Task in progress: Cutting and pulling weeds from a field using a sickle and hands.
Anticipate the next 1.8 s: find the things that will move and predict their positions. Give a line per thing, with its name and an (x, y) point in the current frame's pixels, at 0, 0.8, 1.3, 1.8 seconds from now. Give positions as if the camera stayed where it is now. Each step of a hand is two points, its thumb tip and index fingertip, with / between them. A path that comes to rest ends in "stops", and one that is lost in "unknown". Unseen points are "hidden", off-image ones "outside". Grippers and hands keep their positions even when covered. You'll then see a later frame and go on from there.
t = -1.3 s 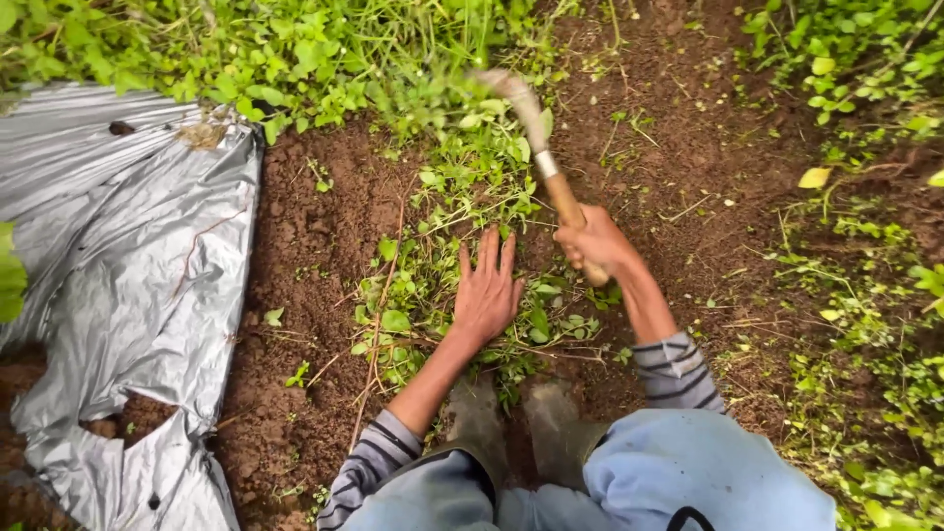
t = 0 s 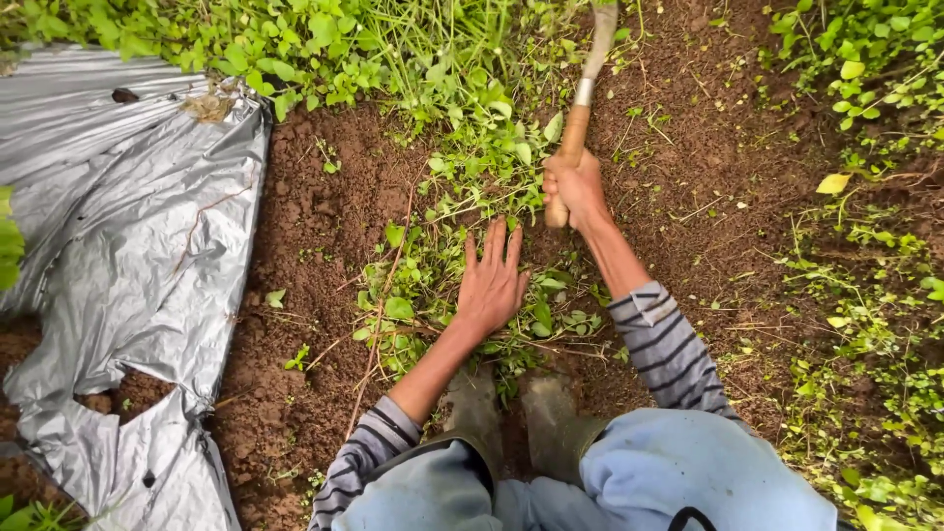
wooden-handled sickle: (584, 94) (539, 105) (529, 191) (519, 226)
bunch of leafy green weeds: (460, 91) (460, 91) (449, 141) (444, 162)
right hand: (544, 172)/(543, 165) (538, 184)/(534, 178) (554, 259)/(549, 255) (547, 286)/(544, 285)

